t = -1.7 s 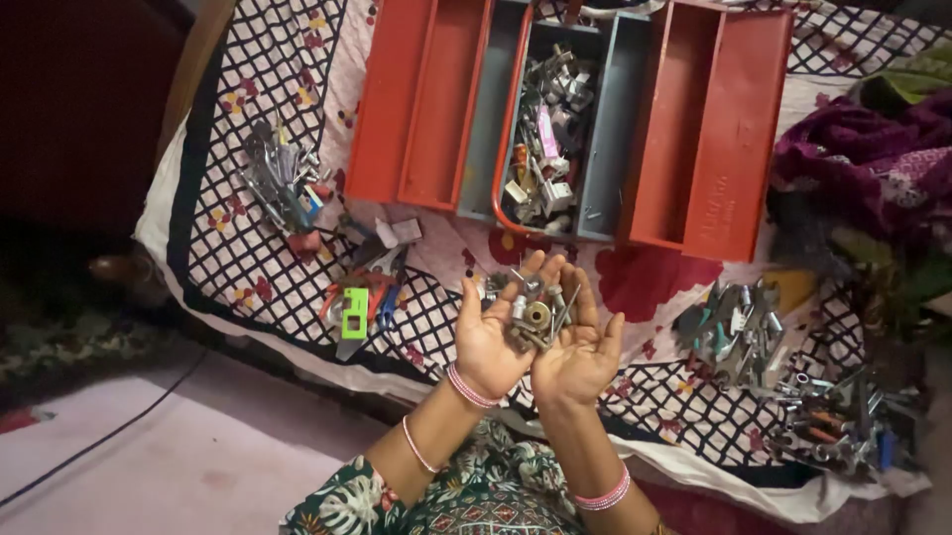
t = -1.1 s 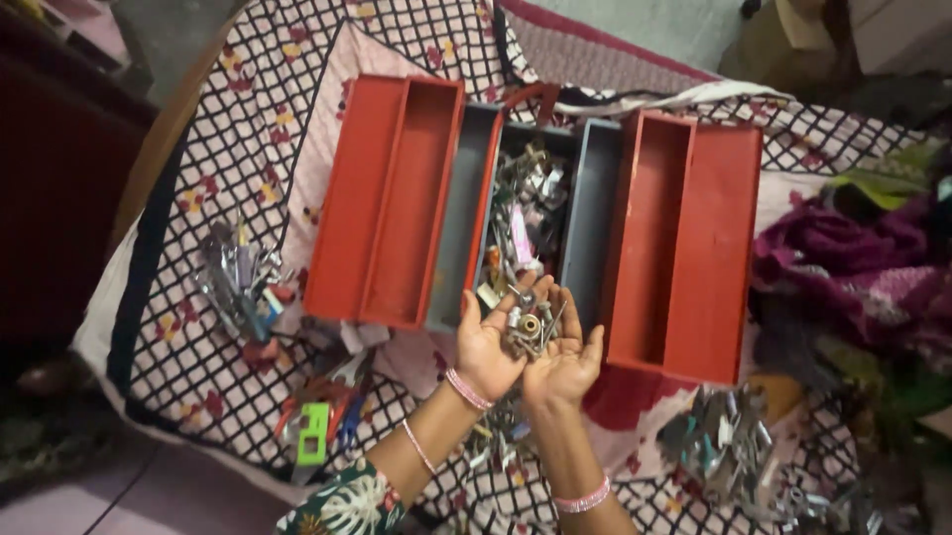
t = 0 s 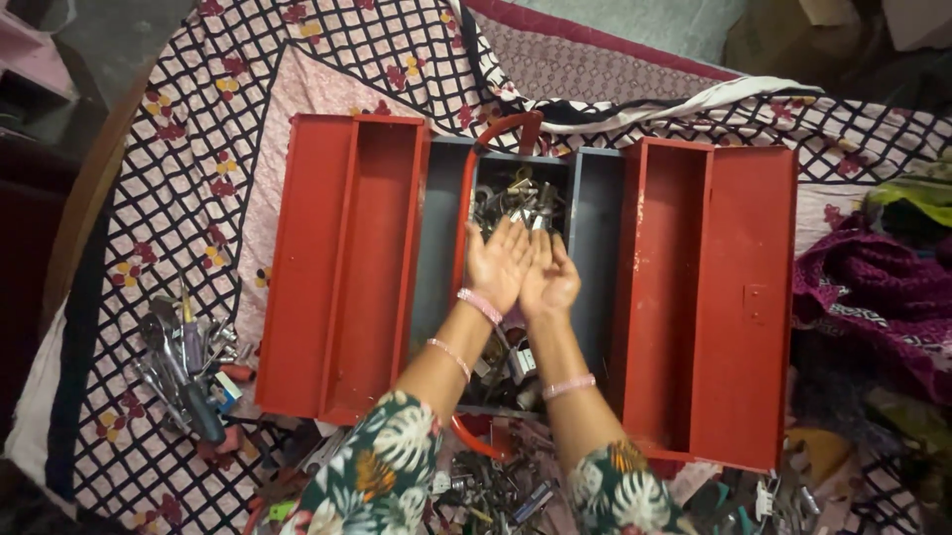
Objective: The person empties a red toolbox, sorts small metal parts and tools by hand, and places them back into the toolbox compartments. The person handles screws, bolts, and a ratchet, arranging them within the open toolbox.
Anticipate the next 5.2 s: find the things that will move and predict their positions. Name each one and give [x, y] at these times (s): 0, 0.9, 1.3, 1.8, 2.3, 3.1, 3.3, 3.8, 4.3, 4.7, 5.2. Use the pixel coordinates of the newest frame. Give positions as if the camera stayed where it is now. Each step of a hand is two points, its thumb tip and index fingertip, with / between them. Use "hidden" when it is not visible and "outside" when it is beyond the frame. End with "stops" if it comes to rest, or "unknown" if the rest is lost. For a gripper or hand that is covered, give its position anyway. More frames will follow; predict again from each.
left hand: [464, 222]/[510, 216] outside outside outside outside [499, 521]/[488, 500] [502, 519]/[487, 500] [503, 509]/[496, 500] [519, 528]/outside outside outside
right hand: [559, 248]/[552, 229] outside outside outside outside outside/[525, 513] outside/[517, 513] outside/[516, 526] outside outside outside

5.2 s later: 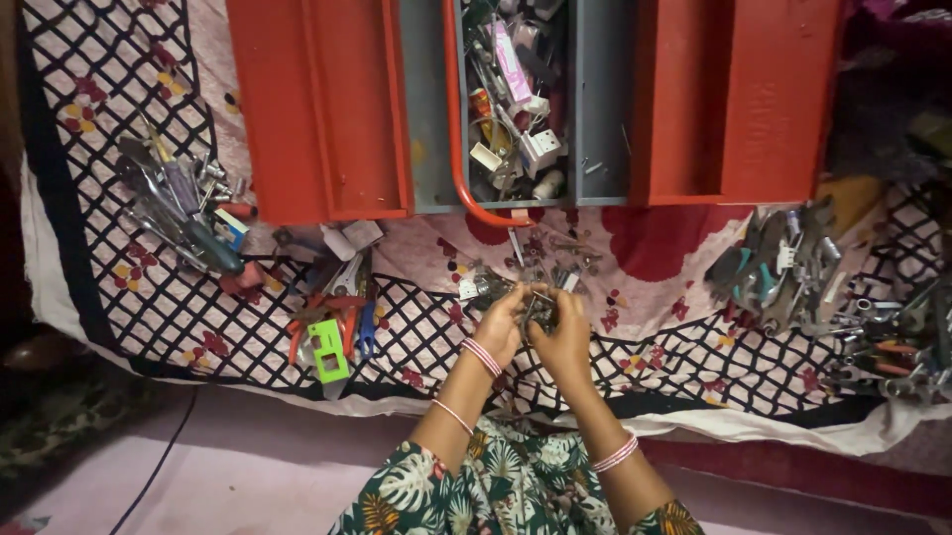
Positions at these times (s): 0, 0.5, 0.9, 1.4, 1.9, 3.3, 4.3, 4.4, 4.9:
handful of grey bolts and screws: [538, 308] [533, 321] [558, 327] [577, 367] [597, 416] [612, 464] [605, 506] stops
left hand: [518, 285]/[541, 290] [526, 289]/[544, 296] [536, 297]/[557, 296] [552, 337]/[589, 325] [571, 380]/[610, 367] [594, 426]/[636, 422] [588, 466]/[630, 468] [585, 463]/[627, 463] [587, 463]/[630, 460]
right hand: [533, 323]/[547, 294] [531, 376]/[520, 331] [616, 353]/[620, 331] [636, 353]/[626, 326] [668, 356]/[649, 343] [657, 502]/[662, 484] [746, 488]/[718, 480] [734, 488]/[699, 480] [654, 475]/[644, 454]

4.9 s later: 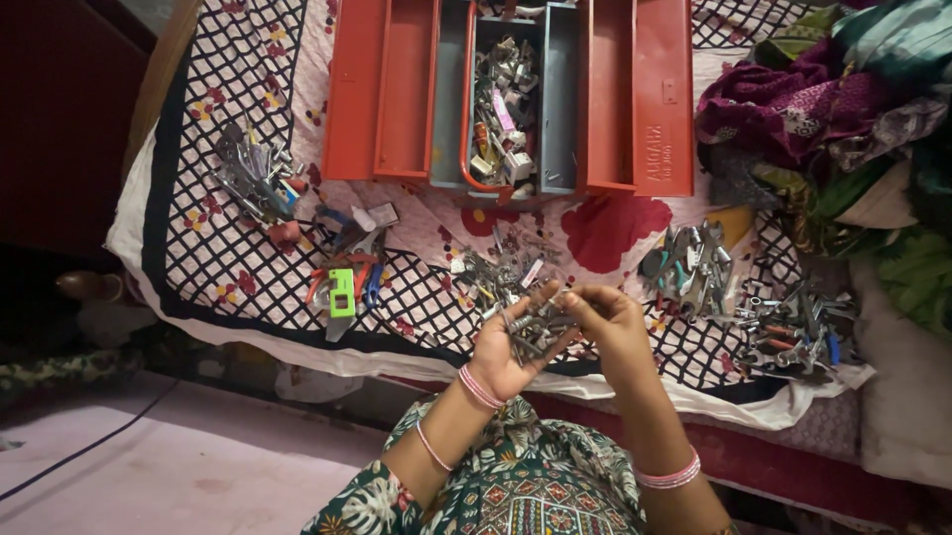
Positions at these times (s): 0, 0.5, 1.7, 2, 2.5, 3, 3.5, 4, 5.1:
handful of grey bolts and screws: [537, 327] [539, 325] [538, 337] [534, 332] [531, 322] [529, 319] [521, 307] [510, 279] [490, 176]
left hand: [527, 300]/[553, 284] [525, 297]/[554, 282] [526, 304]/[556, 286] [518, 303]/[548, 285] [513, 294]/[544, 276] [514, 288]/[547, 270] [500, 274]/[535, 256] [483, 246]/[522, 230] [467, 159]/[494, 143]
right hand: [570, 300]/[565, 297] [595, 296]/[584, 294] [624, 308]/[611, 309] [618, 301]/[594, 294] [634, 298]/[612, 283] [604, 300]/[580, 277] [586, 290]/[564, 264] [568, 260]/[548, 239] [533, 181]/[519, 166]

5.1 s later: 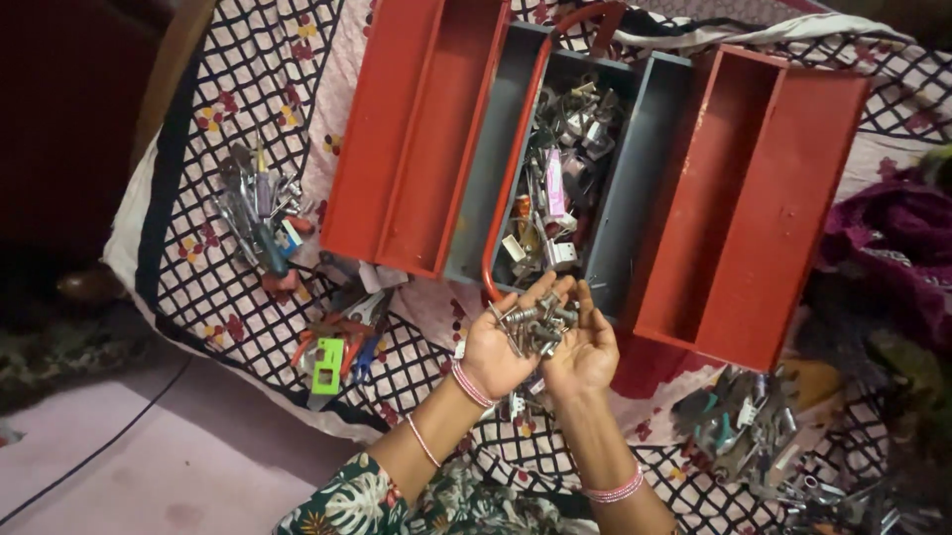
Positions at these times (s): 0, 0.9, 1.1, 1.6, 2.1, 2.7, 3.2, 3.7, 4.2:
handful of grey bolts and screws: [538, 324] [568, 137] [573, 112] [566, 111] hidden hidden hidden hidden hidden
handful of long bolts, metal parts and white pieces: hidden hidden hidden hidden hidden [500, 431] [500, 431] [479, 424] [478, 421]
left hand: [513, 294]/[555, 275] [540, 125]/[555, 119] [538, 105]/[549, 102] [530, 143]/[548, 135] [472, 405]/[507, 404] [452, 442]/[468, 436] [462, 413]/[460, 394] [456, 406]/[471, 417] [455, 410]/[468, 418]
right hand: [597, 313]/[584, 285] [600, 142]/[581, 131] [603, 121]/[581, 113] [602, 158]/[576, 146] [553, 401]/[533, 386] [503, 476]/[499, 461] [494, 463]/[516, 438] [473, 447]/[497, 399] [471, 444]/[496, 394]

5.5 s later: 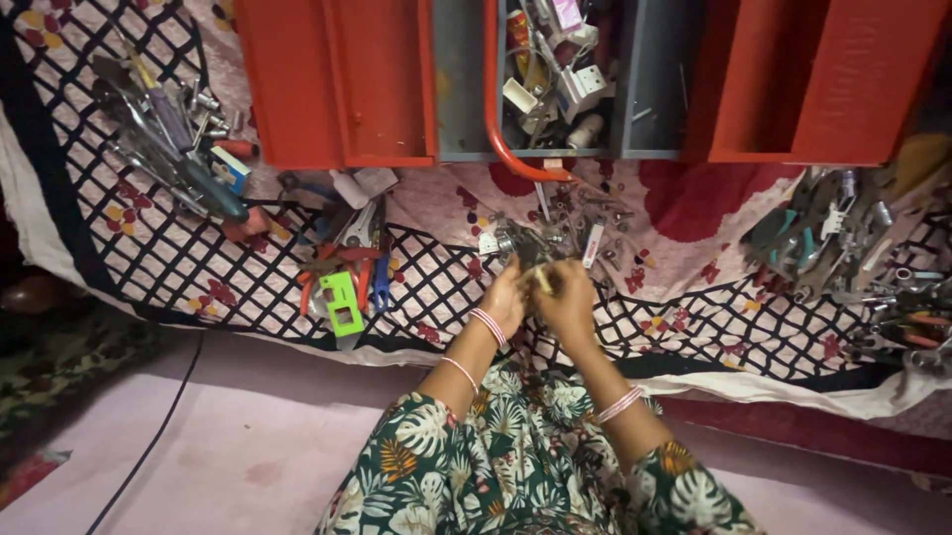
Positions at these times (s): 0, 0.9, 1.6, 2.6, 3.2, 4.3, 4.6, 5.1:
handful of long bolts, metal parts and white pieces: [537, 279] [520, 283] [523, 293] [569, 309] [653, 383] [615, 380] [579, 290] outside
left hand: [514, 254]/[538, 259] [494, 254]/[520, 256] [499, 263]/[521, 267] [518, 260]/[548, 265] [570, 292]/[615, 278] [528, 293]/[583, 255] [492, 220]/[546, 182] outside
right hand: [540, 286]/[545, 272] [579, 261]/[600, 234] [542, 286]/[568, 256] [618, 308]/[616, 289] [726, 347]/[717, 340] [673, 336]/[661, 324] [636, 259]/[624, 251] outside

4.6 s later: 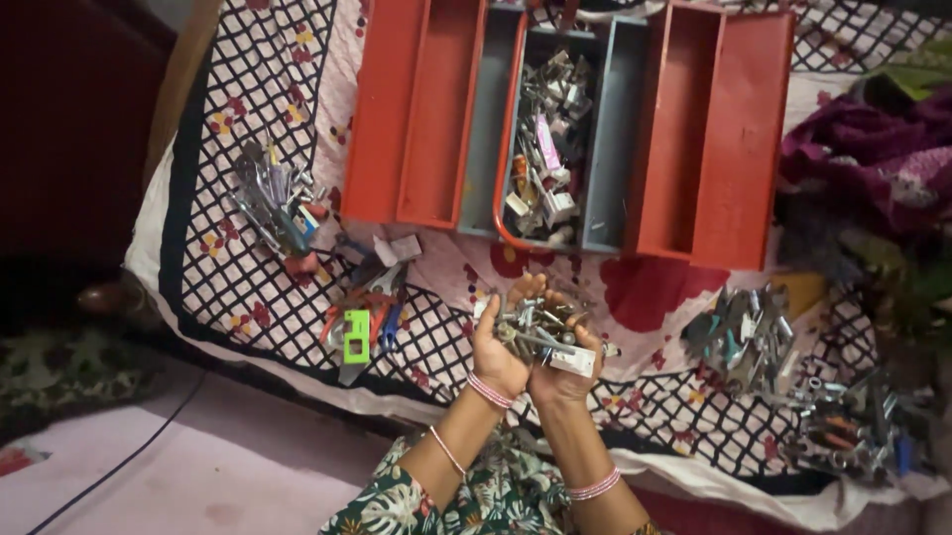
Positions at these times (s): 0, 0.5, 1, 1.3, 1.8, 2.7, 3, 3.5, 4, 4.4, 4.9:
handful of long bolts, metal parts and white pieces: [541, 333] [537, 181] [539, 39] [543, 27] [543, 27] hidden hidden hidden hidden hidden hidden
small pink and white box: [546, 144] [546, 144] [546, 144] [546, 144] [546, 144] [546, 144] [537, 139] [521, 128] [545, 145] stops
left hand: [493, 295]/[528, 278] [495, 159]/[523, 146] [497, 41]/[515, 44] [506, 56]/[518, 56] [500, 111]/[508, 64] [497, 119]/[504, 70] [498, 116]/[503, 69] [498, 119]/[502, 73] [500, 120]/[504, 74] [525, 185]/[517, 154] [712, 474]/[778, 384]
right hand: [580, 330]/[573, 325] [572, 175]/[561, 168] [563, 27]/[548, 31] [554, 49]/[556, 43] [525, 58]/[538, 25] [527, 72]/[538, 32] [516, 105]/[518, 71] [519, 118]/[532, 94] [530, 223]/[536, 210] [551, 293]/[559, 277] [554, 361]/[557, 341]

